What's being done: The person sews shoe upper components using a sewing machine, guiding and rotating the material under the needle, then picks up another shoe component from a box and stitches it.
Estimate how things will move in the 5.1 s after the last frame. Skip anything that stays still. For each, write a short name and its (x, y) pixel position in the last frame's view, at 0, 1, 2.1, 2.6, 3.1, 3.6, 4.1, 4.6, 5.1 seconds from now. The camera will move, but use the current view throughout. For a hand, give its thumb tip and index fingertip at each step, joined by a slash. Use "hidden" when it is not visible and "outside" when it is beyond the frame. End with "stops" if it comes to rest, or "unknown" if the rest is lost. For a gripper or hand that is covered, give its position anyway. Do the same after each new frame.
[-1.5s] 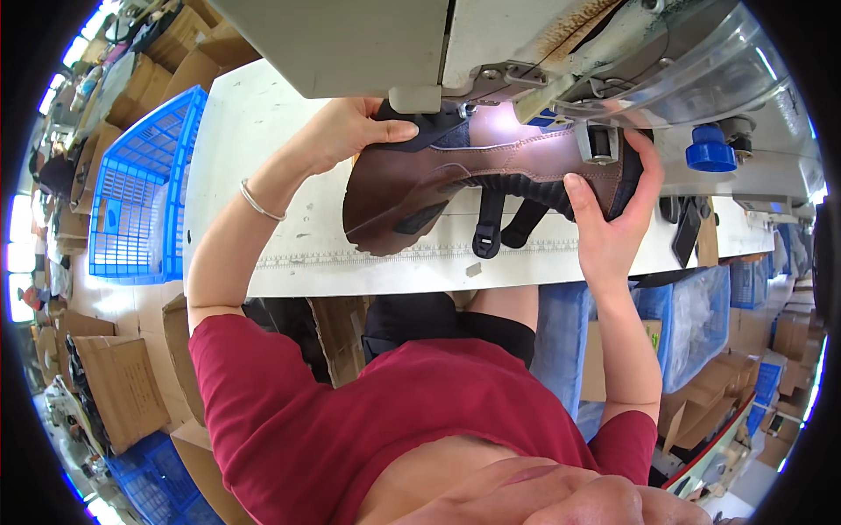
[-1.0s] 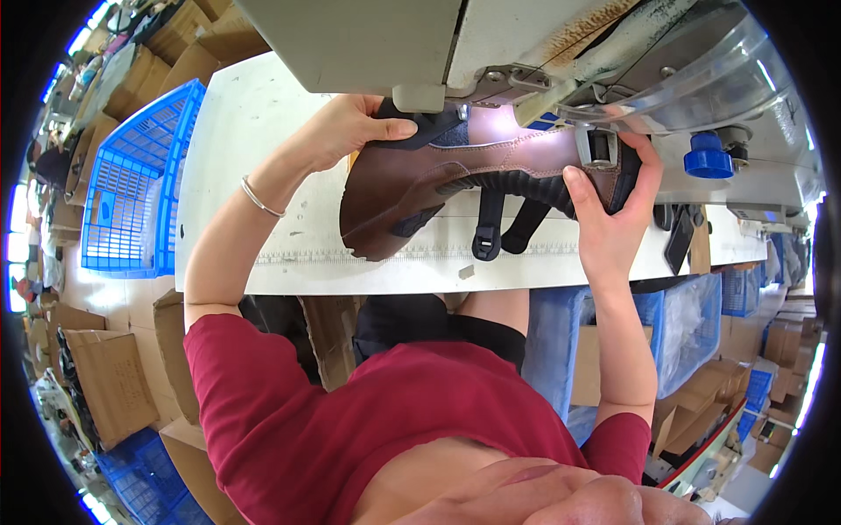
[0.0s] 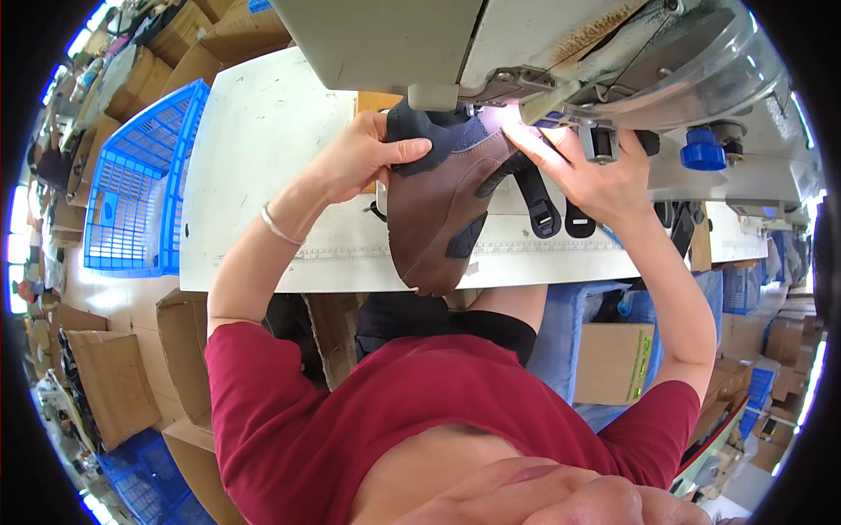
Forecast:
brown and black boot upper: (467, 160) (473, 166) (466, 167) (472, 164) (475, 165) (476, 163) (479, 158) (481, 151) (482, 143)
left hand: (430, 140)/(436, 142) (445, 150)/(439, 169) (442, 149)/(434, 173) (448, 155)/(434, 183) (450, 150)/(433, 182) (452, 145)/(429, 179) (451, 130)/(444, 162) (450, 113)/(456, 127) (446, 116)/(458, 122)
right hand: (550, 146)/(516, 124) (493, 236)/(502, 197) (526, 131)/(517, 120) (522, 110)/(503, 109) (522, 110)/(503, 113) (520, 112)/(491, 118) (520, 109)/(497, 107) (513, 97)/(502, 86) (518, 89)/(517, 77)

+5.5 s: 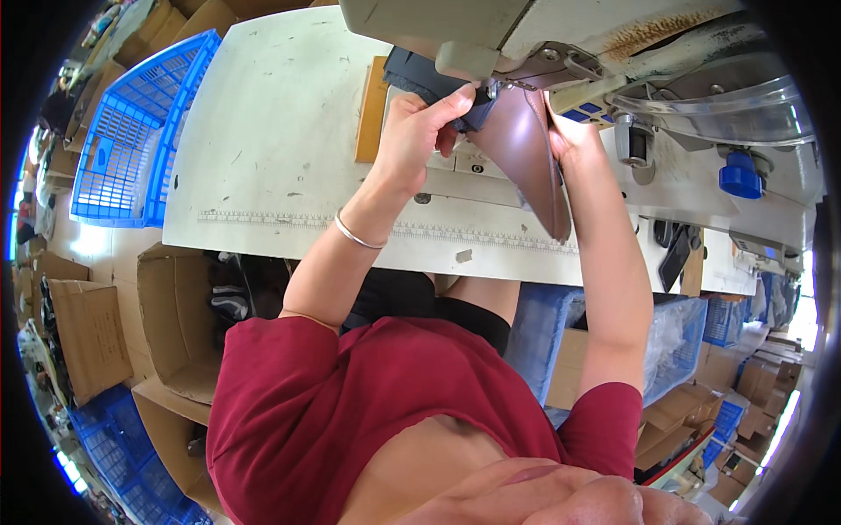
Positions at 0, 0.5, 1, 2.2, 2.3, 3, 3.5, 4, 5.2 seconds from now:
brown and black boot upper: (499, 126) (490, 113) (478, 106) (395, 86) (385, 95) (369, 161) (486, 213) stops
left hand: (467, 90)/(478, 94) (420, 119)/(424, 105) (426, 113)/(464, 98) (417, 137)/(433, 105) (371, 139)/(377, 86) (296, 177)/(290, 120) (493, 402)/(500, 317) (504, 385)/(501, 312) (458, 304)/(481, 277)
right hand: (547, 66)/(539, 58) (528, 159)/(534, 134) (538, 155)/(524, 123) (545, 132)/(552, 107) (549, 142)/(565, 130) (462, 153)/(450, 159) (525, 115)/(537, 121) (525, 115)/(523, 104) (525, 112)/(539, 97)

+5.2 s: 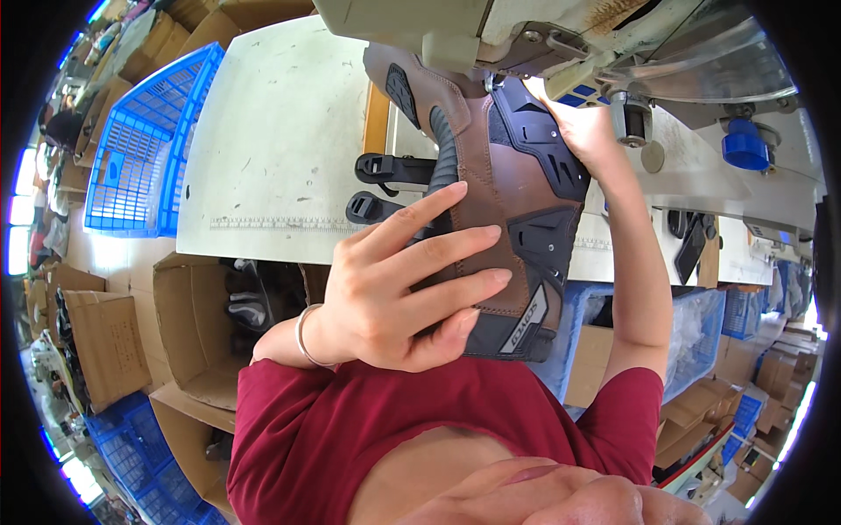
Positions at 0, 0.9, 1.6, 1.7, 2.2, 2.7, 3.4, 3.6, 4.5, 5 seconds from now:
brown and black boot upper: (493, 203) (454, 197) (441, 183) (441, 183) (431, 180) (430, 168) (426, 153) (422, 134) (414, 107) (412, 102)
left hand: (464, 300)/(489, 273) (494, 370)/(478, 323) (467, 327)/(449, 296) (467, 326)/(449, 294) (472, 305)/(441, 263) (485, 288)/(447, 234) (440, 232)/(414, 174) (395, 199)/(374, 144) (326, 44)/(321, 45) (323, 35)/(325, 35)
right hand: (532, 106)/(545, 91) (537, 120)/(527, 116) (542, 108)/(533, 112) (542, 107)/(533, 112) (543, 97)/(540, 92) (542, 117)/(558, 86) (546, 112)/(558, 86) (552, 101)/(544, 93) (540, 142)/(520, 132) (536, 132)/(518, 127)

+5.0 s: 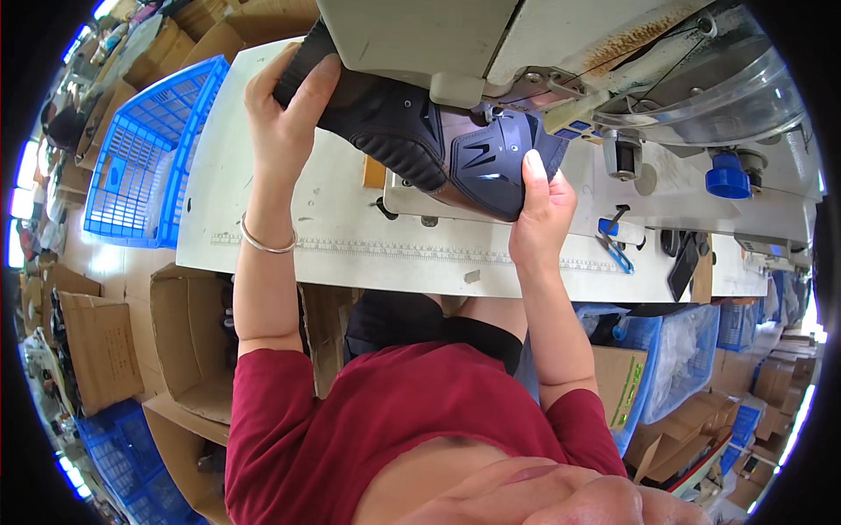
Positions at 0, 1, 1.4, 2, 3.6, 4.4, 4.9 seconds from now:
brown and black boot upper: (414, 129) (423, 128) (413, 124) (349, 149) (390, 207) (388, 204) (377, 214)
left hand: (331, 60)/(333, 60) (335, 66)/(330, 80) (327, 64)/(333, 58) (246, 177)/(254, 173) (367, 242)/(350, 207) (401, 200)/(378, 173) (397, 296)/(410, 273)
right hand: (532, 159)/(514, 153) (540, 165)/(529, 165) (788, 265)/(789, 259) (630, 226)/(620, 204) (453, 216)/(458, 194) (439, 227)/(445, 202) (454, 216)/(457, 190)

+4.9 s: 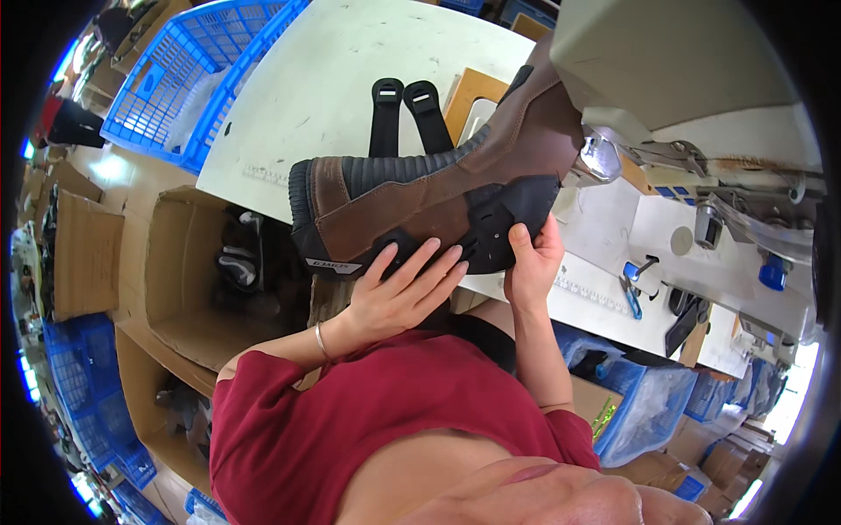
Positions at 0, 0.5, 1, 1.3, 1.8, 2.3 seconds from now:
brown and black boot upper: (440, 197) (442, 175) (449, 169) (448, 168) (448, 180) (453, 170)
left hand: (436, 284)/(457, 264) (440, 241)/(472, 229) (449, 237)/(480, 218) (447, 234)/(479, 220) (457, 248)/(487, 231) (460, 240)/(489, 220)
right hand: (516, 222)/(522, 198) (540, 196)/(538, 178) (547, 190)/(542, 171) (545, 185)/(541, 170) (550, 191)/(544, 173) (553, 186)/(546, 168)

